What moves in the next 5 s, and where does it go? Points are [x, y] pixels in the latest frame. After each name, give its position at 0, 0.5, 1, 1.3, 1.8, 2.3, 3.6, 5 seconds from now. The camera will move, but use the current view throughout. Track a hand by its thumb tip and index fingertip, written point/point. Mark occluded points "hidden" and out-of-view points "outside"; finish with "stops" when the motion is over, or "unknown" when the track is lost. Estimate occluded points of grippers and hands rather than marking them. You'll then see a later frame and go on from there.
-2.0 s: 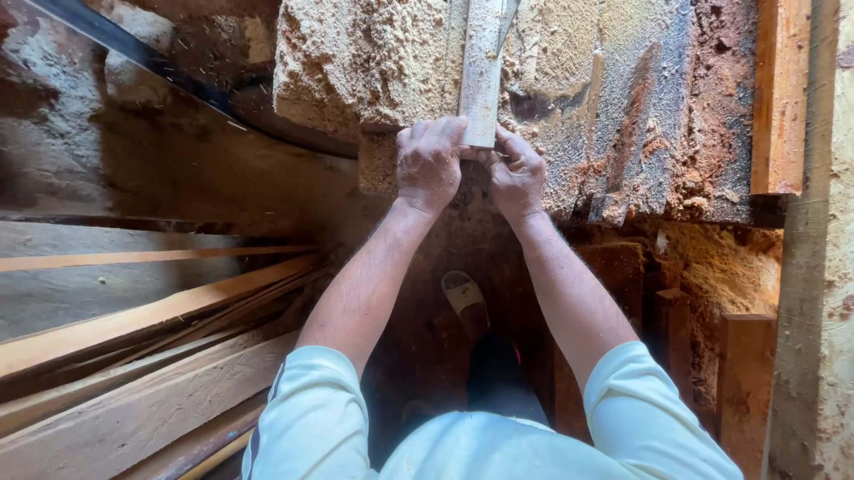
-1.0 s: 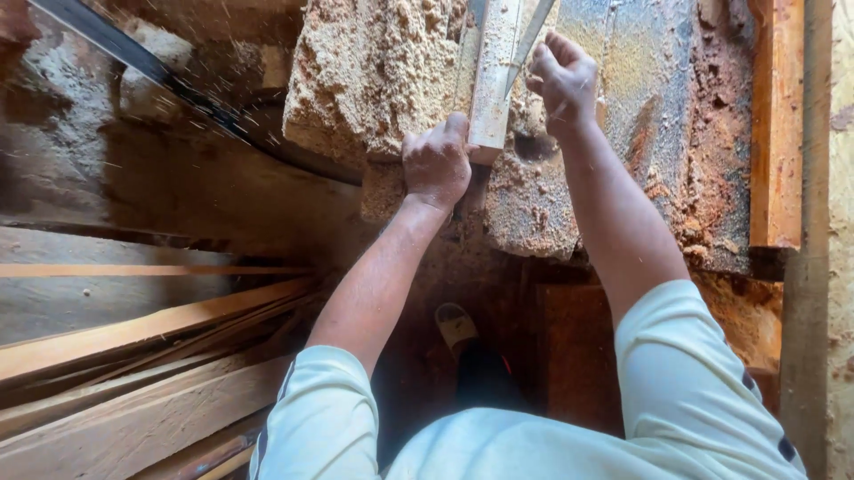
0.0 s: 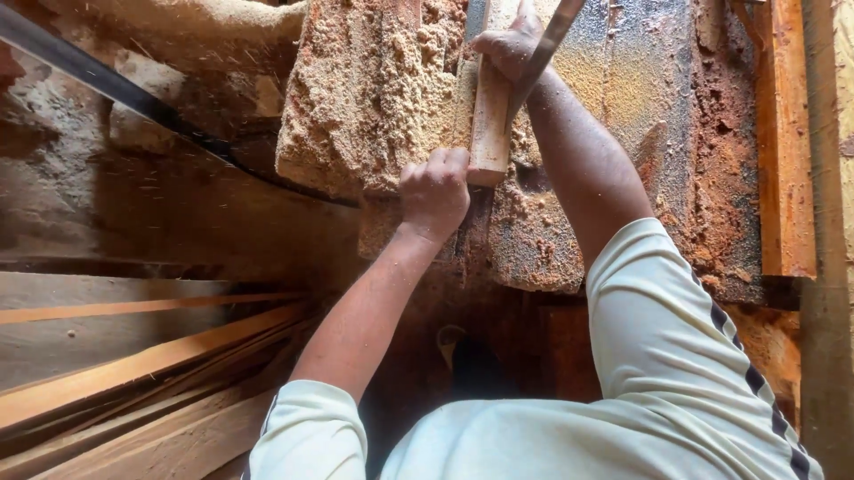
long pale wooden beam: [494, 93] [495, 91] [496, 73] [504, 34] [548, 20] [677, 100] [755, 325] [753, 350]
left hand: [465, 158]/[458, 171] [477, 154]/[457, 162] [460, 154]/[456, 160] [443, 157]/[450, 168] [458, 153]/[451, 156] [461, 149]/[445, 135] outside [621, 275]/[606, 265]
right hand: [482, 41]/outside [504, 63]/[482, 35] [531, 60]/[496, 18] outside outside [700, 97]/[699, 119] outside/[816, 444] outside

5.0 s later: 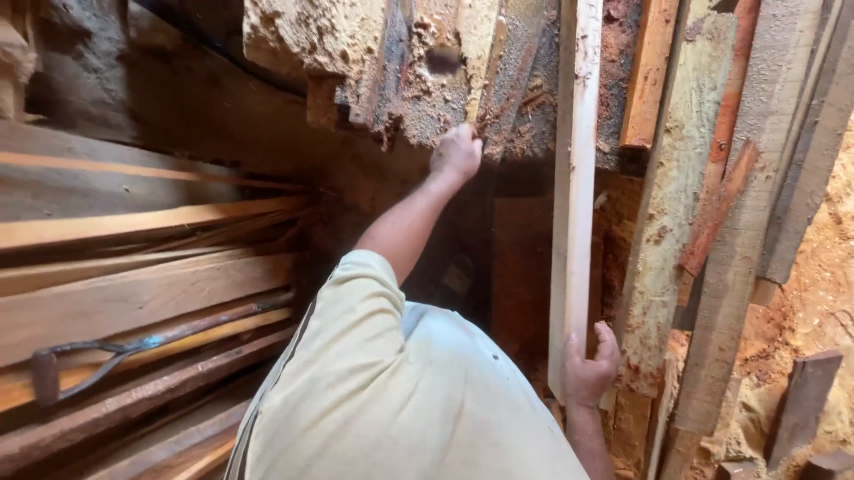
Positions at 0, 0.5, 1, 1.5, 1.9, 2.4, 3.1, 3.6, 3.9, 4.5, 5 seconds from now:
long pale wooden beam: [576, 200] [566, 184] [570, 184] [569, 161] [553, 195] stops
short reddish pointed wood strip: hidden hidden hidden outside [365, 183] [669, 201] [473, 177] [337, 161] [206, 71] [328, 9] [333, 17]
left hand: [476, 138]/[475, 134] [312, 77]/[311, 80] [315, 21]/[302, 10] [256, 8]/[256, 9] [328, 235]/[325, 240] [604, 202]/[594, 206] [457, 252]/[465, 220] [355, 245]/[347, 210] [227, 130]/[226, 135] [330, 50]/[333, 46] [331, 49]/[340, 56]
right hand: [577, 335]/[598, 324] [597, 277]/[605, 268] [551, 331]/[565, 328] [554, 295]/[565, 288] [498, 259]/[506, 246] [543, 367]/[558, 355] [732, 296]/[733, 308] [343, 209]/[349, 213] [303, 124]/[327, 108] [351, 119]/[371, 116] [333, 128]/[357, 98]

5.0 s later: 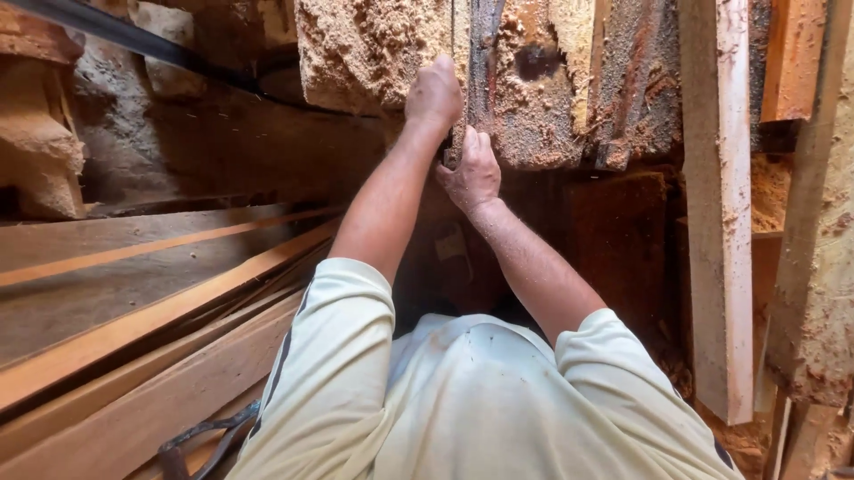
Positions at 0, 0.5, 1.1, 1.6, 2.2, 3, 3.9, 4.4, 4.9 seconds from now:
long pale wooden beam: [718, 207] [718, 207] [718, 207] [762, 188] outside outside [543, 393] [487, 474] [463, 475]
short reddish pointed wood strip: [451, 47] [456, 29] [450, 39] hidden hidden hidden hidden hidden hidden
left hand: [442, 82]/[452, 87] [446, 73]/[454, 77] [444, 148]/[441, 135] [458, 315]/[453, 300] [767, 438]/[709, 379] outside outside/[485, 479] outside outside
right hand: [440, 165]/[469, 129] [432, 151]/[468, 117] [451, 148]/[465, 117] [702, 309]/[800, 293] [800, 429]/[772, 402] [567, 435]/[508, 427] [542, 306]/[536, 295] [474, 387]/[512, 328] [446, 398]/[483, 337]

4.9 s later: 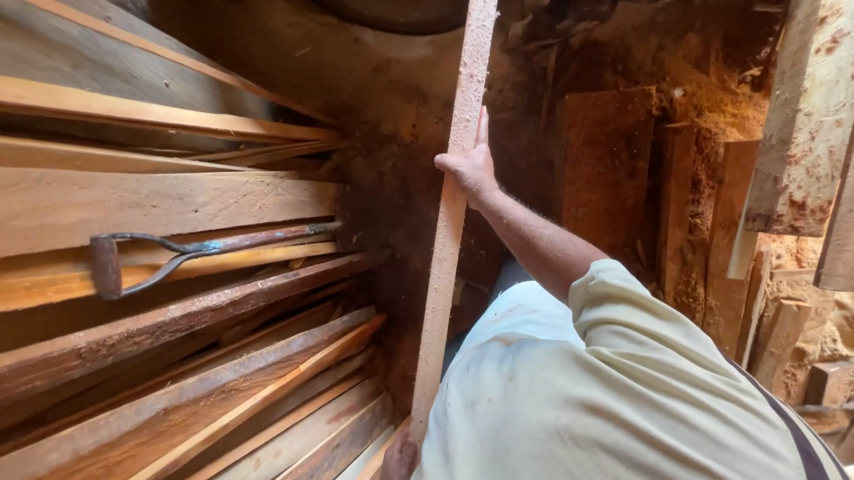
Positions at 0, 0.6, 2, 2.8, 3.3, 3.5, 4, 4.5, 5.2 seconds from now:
long pale wooden beam: [451, 220] [460, 191] [457, 188] [455, 180] [455, 174] [455, 170] [455, 159] [459, 147] [461, 130]
left hand: [411, 436]/[418, 419] [423, 402]/[433, 390] [419, 400]/[422, 395] [419, 381]/[423, 379] [421, 363]/[425, 365] [422, 358]/[426, 360] [424, 343]/[427, 346] [428, 317]/[433, 324] [432, 276]/[440, 290]
right hand: [440, 159]/[485, 106] [448, 123]/[494, 70] [445, 108]/[492, 56] [447, 85]/[498, 34] [450, 67]/[498, 16] [451, 60]/[500, 9] [453, 41]/outside [459, 11]/outside outside

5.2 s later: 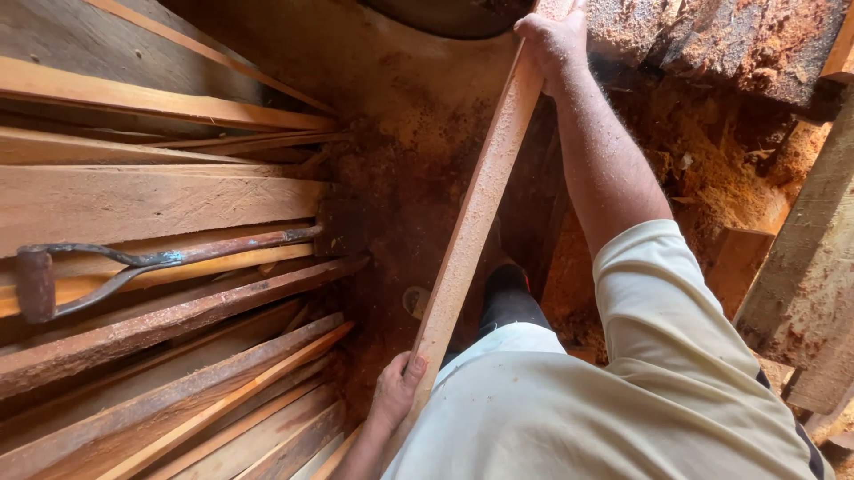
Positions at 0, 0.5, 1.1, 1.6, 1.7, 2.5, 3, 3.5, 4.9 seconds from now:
long pale wooden beam: [480, 207] [474, 235] [463, 247] [469, 237] [469, 236] [486, 194] [487, 180] [495, 166] [476, 216]
left hand: [421, 358]/[424, 361] [422, 356]/[421, 352] [386, 450]/[384, 440] [392, 430]/[393, 423] [396, 425]/[395, 420] [418, 377]/[415, 377] [429, 341]/[426, 347] [449, 291]/[443, 302] [402, 421]/[394, 405]
right hand: [522, 27]/outside [417, 304]/[486, 254] [424, 287]/[482, 238] [434, 260]/[494, 211] [436, 254]/[496, 206] [461, 183]/[522, 137] [476, 139]/[538, 97] [499, 77]/[558, 34] [448, 229]/[506, 178]

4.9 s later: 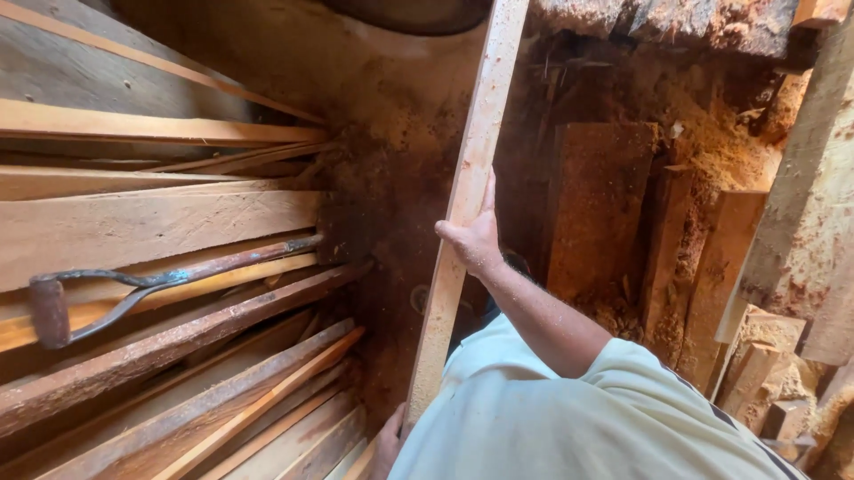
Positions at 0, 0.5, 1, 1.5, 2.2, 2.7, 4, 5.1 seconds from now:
long pale wooden beam: [466, 207] [471, 183] [477, 164] [479, 154] [481, 140] [482, 123] [474, 159] [482, 126]
left hand: [415, 415]/[408, 401] [430, 379]/[431, 372] [437, 341]/[440, 339] [442, 313]/[442, 313] [447, 278]/[438, 279] [453, 255]/[455, 265] [432, 354]/[421, 326] [451, 262]/[437, 247]
right hand: [437, 221]/[489, 165] [451, 174]/[505, 118] [461, 123]/[517, 67] [468, 87]/[524, 29] [477, 47]/outside [487, 28]/outside [454, 178]/[506, 123] [476, 71]/[532, 11]

